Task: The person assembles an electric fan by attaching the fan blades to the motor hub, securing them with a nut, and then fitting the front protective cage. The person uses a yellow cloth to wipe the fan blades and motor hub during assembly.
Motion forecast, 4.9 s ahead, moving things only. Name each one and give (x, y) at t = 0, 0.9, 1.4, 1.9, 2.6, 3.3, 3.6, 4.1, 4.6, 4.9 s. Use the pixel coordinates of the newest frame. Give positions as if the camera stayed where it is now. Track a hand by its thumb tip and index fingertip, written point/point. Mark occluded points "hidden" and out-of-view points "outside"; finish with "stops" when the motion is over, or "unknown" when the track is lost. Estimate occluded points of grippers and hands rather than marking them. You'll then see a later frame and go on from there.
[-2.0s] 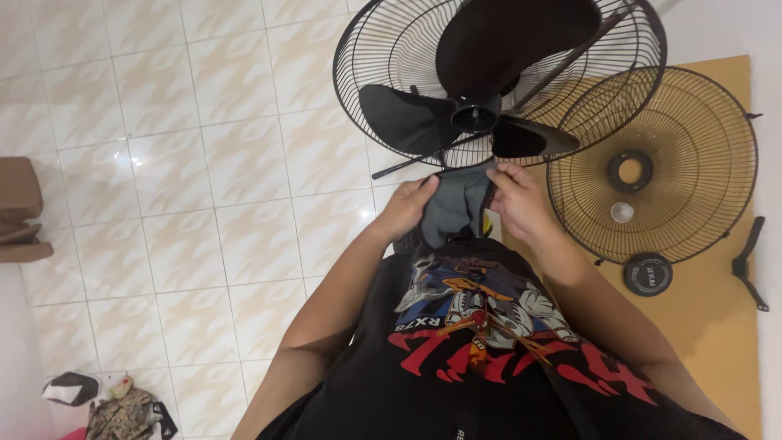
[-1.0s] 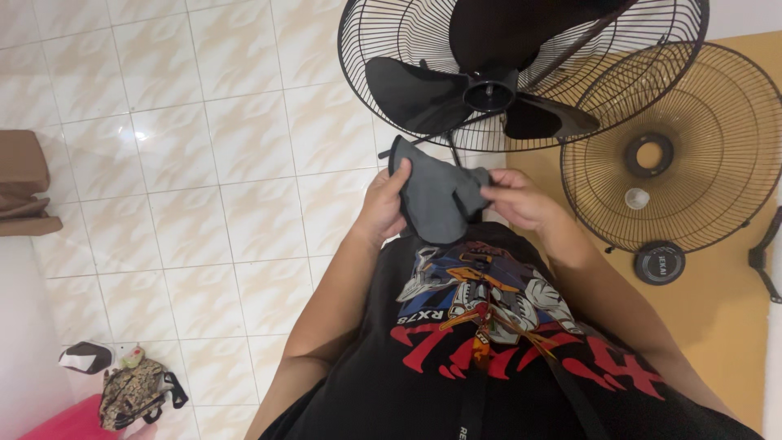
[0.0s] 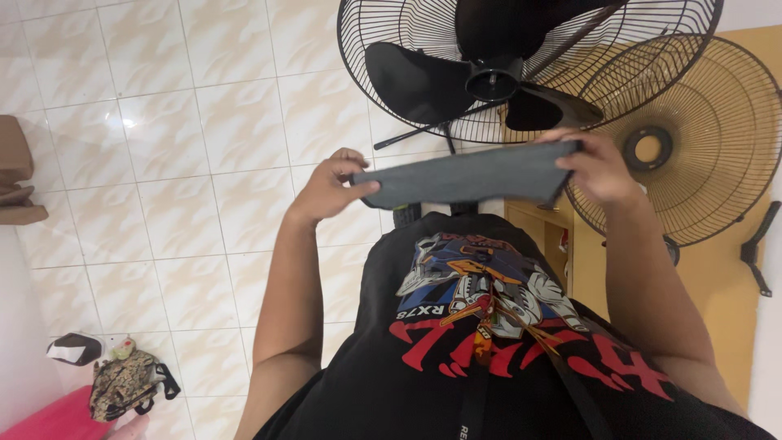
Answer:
grey and yellow cloth: (464, 176) (405, 141) (438, 137) (412, 49) (443, 98) (406, 96) (409, 97) (424, 110) (414, 78) (468, 31)
black three-blade fan propeller: (492, 82) (492, 82) (492, 82) (492, 82) (490, 78) (507, 79) (519, 73) (525, 75) (490, 85) (496, 83)
left hand: (376, 187)/(366, 185) (387, 138)/(389, 115) (443, 169)/(430, 117) (404, 85)/(399, 42) (436, 84)/(443, 65) (385, 81)/(380, 60) (387, 87)/(380, 64) (400, 91)/(393, 68) (391, 55)/(382, 31) (447, 18)/outside
right hand: (555, 162)/(541, 151) (467, 162)/(460, 142) (455, 159)/(435, 146) (445, 145)/(426, 134) (482, 71)/(473, 71) (513, 71)/(478, 66) (528, 70)/(465, 64) (537, 65)/(465, 46) (487, 115)/(479, 110) (533, 34)/outside

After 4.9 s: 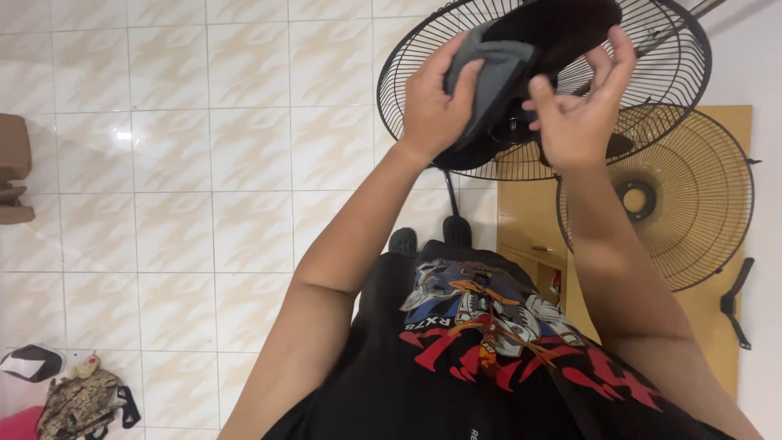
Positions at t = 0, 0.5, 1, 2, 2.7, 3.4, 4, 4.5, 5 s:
grey and yellow cloth: (491, 76) (538, 108) (539, 111) (573, 87) (536, 85) (519, 53) (511, 21) (480, 65) (505, 77)
black three-blade fan propeller: (516, 120) (516, 102) (505, 107) (519, 99) (522, 109) (512, 112) stops
left hand: (474, 63)/(465, 34) (502, 102)/(506, 75) (481, 114)/(489, 96) (511, 95)/(521, 71) (495, 101)/(497, 85) (459, 54)/(472, 40) (454, 40)/outside (428, 67)/(435, 38) (457, 53)/(446, 27)
right hand: (546, 85)/(611, 45) (616, 66)/(606, 72) (609, 80)/(594, 96) (497, 132)/(508, 103) (514, 111)/(546, 88) (520, 112)/(536, 105) (518, 117)/(530, 114) (514, 116)/(525, 120) (510, 117)/(519, 131)

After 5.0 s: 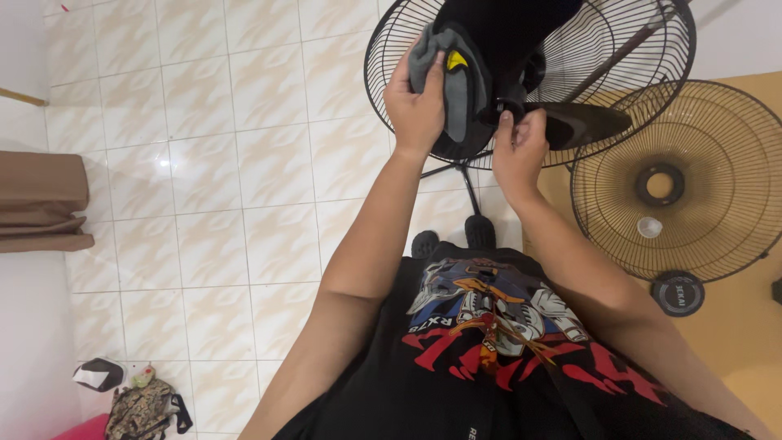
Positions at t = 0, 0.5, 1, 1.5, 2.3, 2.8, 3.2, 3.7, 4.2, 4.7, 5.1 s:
grey and yellow cloth: (452, 81) (481, 137) (537, 159) (558, 141) (650, 242) outside outside outside hidden hidden hidden
black three-blade fan propeller: (503, 110) (501, 114) (504, 114) (498, 108) (549, 116) stops
translucent plastic blade nut: (649, 227) (649, 227) (649, 227) (649, 227) (649, 227) (649, 227) (673, 195) (674, 199) (595, 175) (544, 165) (534, 159)
left hand: (439, 58)/(427, 34) (459, 121)/(463, 92) (485, 165)/(496, 140) (494, 149)/(486, 110) (478, 157)/(476, 131) (597, 212)/(601, 204) (608, 212)/(611, 203) (601, 206)/(604, 198) (601, 203)/(592, 170) (546, 185)/(528, 142) (536, 176)/(532, 152)
right hand: (504, 114)/(515, 127) (496, 121)/(501, 136) (504, 162)/(510, 142) (531, 158)/(536, 130) (591, 253)/(595, 238) (673, 260)/(677, 256) (676, 202)/(692, 178) (669, 201)/(680, 189) (607, 185)/(594, 163) (549, 183)/(557, 155) (546, 171)/(537, 160)

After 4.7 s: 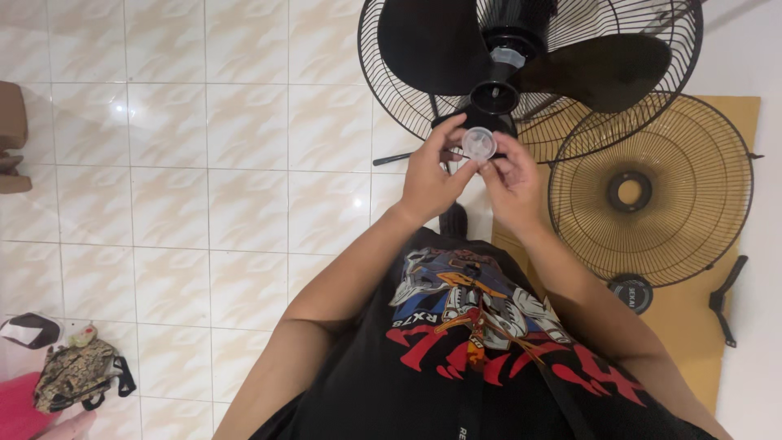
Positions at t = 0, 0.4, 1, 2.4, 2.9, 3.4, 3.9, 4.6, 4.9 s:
translucent plastic blade nut: (479, 144) (471, 137) (485, 102) (480, 100) (486, 99) (487, 96) (484, 98) (482, 99) (479, 102)
left hand: (477, 164)/(463, 117) (468, 153)/(465, 127) (486, 117)/(479, 96) (471, 132)/(484, 116) (479, 108)/(478, 92) (481, 128)/(493, 107) (482, 128)/(489, 118) (480, 113)/(476, 95) (483, 120)/(468, 114)
right hand: (483, 164)/(494, 135) (482, 152)/(475, 139) (492, 129)/(504, 108) (491, 131)/(493, 120) (489, 127)/(496, 116) (491, 129)/(491, 120) (491, 130)/(494, 118) (489, 128)/(492, 117) (487, 132)/(490, 123)

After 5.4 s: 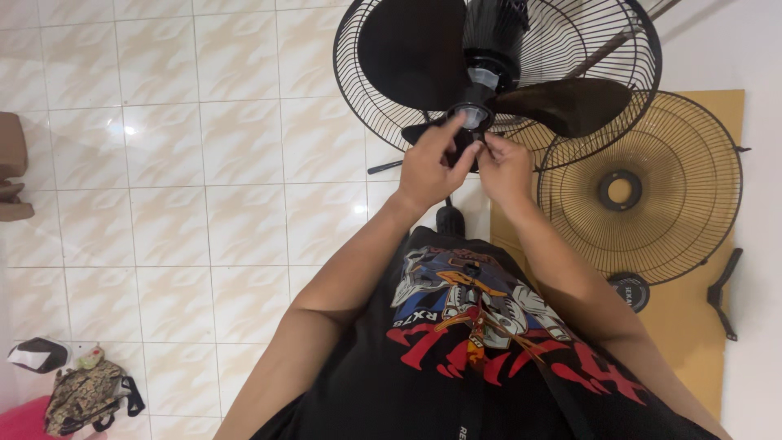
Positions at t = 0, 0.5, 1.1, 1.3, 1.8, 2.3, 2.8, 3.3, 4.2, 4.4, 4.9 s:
black three-blade fan propeller: (473, 109) (474, 111) (475, 109) (476, 111) (481, 111) (479, 110) (484, 110) (481, 113) (477, 111) (475, 116) (451, 122)
translucent plastic blade nut: (470, 116) (475, 116) (471, 116) (471, 116) (474, 116) (473, 114) (476, 115) (473, 116) (475, 115) (474, 119) (450, 130)
left hand: (474, 149)/(462, 120) (477, 162)/(469, 155) (480, 122)/(454, 136) (475, 126)/(464, 116) (475, 151)/(455, 151) (467, 148)/(463, 120) (485, 122)/(460, 120) (482, 119)/(458, 118) (469, 143)/(464, 111) (472, 150)/(470, 144) (348, 49)/(322, 24)
right hand: (480, 146)/(479, 133) (480, 143)/(487, 133) (478, 144)/(478, 142) (478, 143)/(481, 135) (481, 143)/(484, 133) (480, 143)/(480, 133) (479, 154)/(476, 151) (478, 156)/(493, 149) (476, 139)/(484, 110) (474, 142)/(484, 109) (480, 139)/(487, 125)

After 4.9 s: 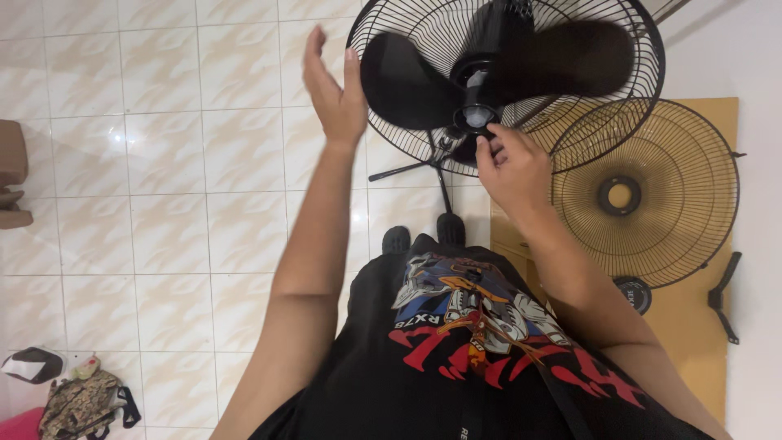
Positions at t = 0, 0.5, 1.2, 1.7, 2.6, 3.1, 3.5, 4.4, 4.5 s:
black three-blade fan propeller: (477, 111) (477, 111) (477, 111) (477, 111) (477, 111) (420, 124) (421, 120) (428, 120) (428, 120)
translucent plastic blade nut: (477, 117) (477, 117) (477, 117) (477, 117) (477, 117) (405, 132) (399, 129) (392, 129) (393, 131)
standing fan motor with rear cage: (499, 55) (483, 59) (451, 48) (442, 66) stops
left hand: (350, 51)/(325, 26) (348, 71)/(353, 61) (312, 94)/(319, 67) (346, 136)/(329, 122) (438, 173)/(429, 147) (443, 136)/(437, 123) (433, 136)/(419, 120) (438, 132)/(423, 122) (438, 134)/(424, 125)
right hand: (480, 140)/(488, 126) (655, 83)/(638, 68) (621, 25)/(605, 53) (620, 76)/(621, 50) (515, 212)/(544, 213) (470, 220)/(489, 206) (468, 219)/(484, 204) (450, 190)/(455, 147) (444, 163)/(450, 104)

